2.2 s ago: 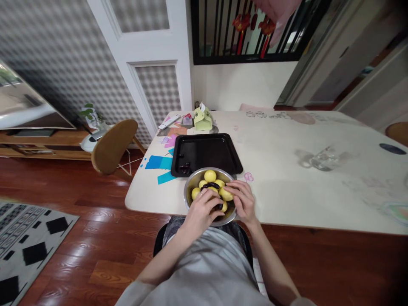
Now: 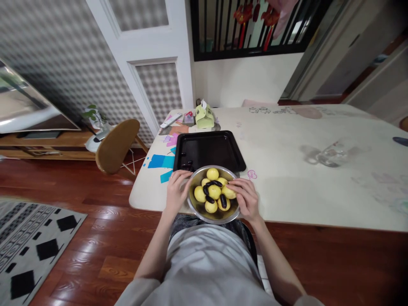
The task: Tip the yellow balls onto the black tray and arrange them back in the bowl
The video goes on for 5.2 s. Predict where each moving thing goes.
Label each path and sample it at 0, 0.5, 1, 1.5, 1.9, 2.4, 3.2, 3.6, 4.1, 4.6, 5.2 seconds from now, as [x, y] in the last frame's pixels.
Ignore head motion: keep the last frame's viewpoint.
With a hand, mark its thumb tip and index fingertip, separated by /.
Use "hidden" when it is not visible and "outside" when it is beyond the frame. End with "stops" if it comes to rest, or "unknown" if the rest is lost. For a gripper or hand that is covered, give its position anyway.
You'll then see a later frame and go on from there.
long dark grape: hidden [188, 165] [190, 170] [210, 182] stops
long dark grape: hidden hidden hidden hidden hidden hidden hidden hidden hidden [190, 162] [200, 171]
left hand: [191, 179]/[194, 175] [185, 166]/[189, 165] [194, 170]/[196, 167] [211, 184]/[214, 180] [211, 187]/[213, 180] [208, 186]/[212, 180] [200, 195]/[208, 190] [199, 195]/[208, 190] [188, 164]/[192, 161] [191, 163]/[194, 162] [220, 188]/[228, 188]

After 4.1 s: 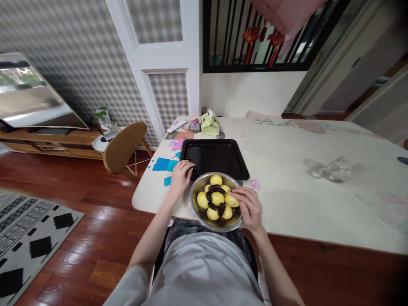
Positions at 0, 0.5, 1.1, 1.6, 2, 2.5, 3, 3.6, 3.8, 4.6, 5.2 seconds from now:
long dark grape: hidden [194, 168] [204, 177] [214, 187] [226, 198] [226, 205] stops
long dark grape: hidden hidden hidden hidden hidden hidden hidden [191, 174] [191, 174] [223, 190] [224, 193]
left hand: [193, 169]/[196, 167] [195, 168]/[198, 168] [223, 195]/[231, 196] [223, 200]/[231, 198] [220, 196]/[227, 193] [191, 175]/[194, 172] [192, 177]/[195, 175] [190, 174]/[194, 173] [190, 173]/[195, 173] [218, 195]/[226, 194] [218, 196]/[228, 196]

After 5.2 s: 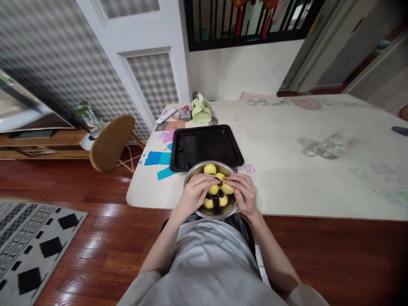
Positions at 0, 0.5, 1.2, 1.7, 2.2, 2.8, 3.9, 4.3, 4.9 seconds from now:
long dark grape: hidden hidden hidden [188, 164] [197, 159] [219, 189] [217, 204] [213, 191] [208, 179]
left hand: [212, 185]/[222, 184] [182, 177]/[187, 173] [177, 176]/[181, 173] [178, 178]/[183, 175] stops
right hand: [234, 189]/[223, 183] [235, 192]/[226, 186] [206, 164]/[200, 166] [191, 166]/[187, 165] [199, 160]/[199, 159] [224, 190]/[219, 189] [220, 207]/[218, 205] [216, 194]/[215, 190] [213, 178]/[213, 176]

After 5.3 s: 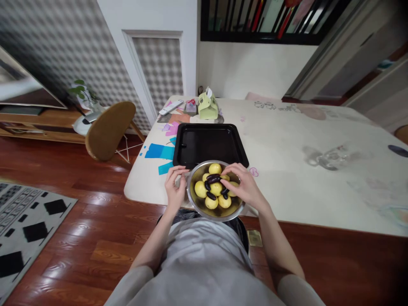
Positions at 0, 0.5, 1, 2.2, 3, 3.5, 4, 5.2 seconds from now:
long dark grape: hidden hidden [188, 152] [218, 200] [217, 198] [216, 198] [212, 196] hidden
left hand: [184, 175]/[189, 173] [183, 146]/[188, 145] [194, 152]/[197, 146] [220, 200]/[221, 199] [219, 199]/[220, 196] [220, 198]/[219, 196] [192, 181]/[196, 181] [230, 201]/[226, 184]
right hand: [222, 179]/[223, 177] [233, 185]/[231, 186] [236, 187]/[234, 188] [242, 189]/[237, 191] [241, 189]/[237, 190] unknown

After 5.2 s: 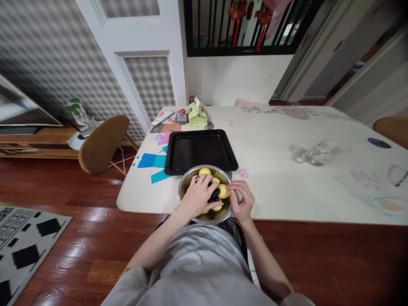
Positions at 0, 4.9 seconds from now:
left hand: [221, 204]/[216, 187] [186, 164]/[187, 160]
right hand: [232, 190]/[227, 191] [206, 228]/[201, 223]

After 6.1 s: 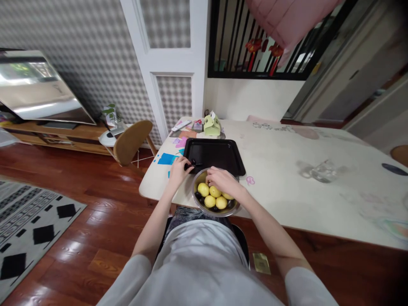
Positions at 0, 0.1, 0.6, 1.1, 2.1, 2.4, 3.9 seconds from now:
left hand: [192, 168]/[191, 167] [192, 169]/[191, 168] [188, 172]/[189, 169] [202, 203]/[203, 194] [201, 198]/[202, 196] [201, 197]/[202, 196] [198, 190]/[198, 190]
right hand: [208, 184]/[208, 186] [209, 182]/[208, 184] [196, 167]/[195, 167] [213, 189]/[212, 192] [212, 177]/[212, 176] [198, 164]/[194, 165] [202, 200]/[202, 202]

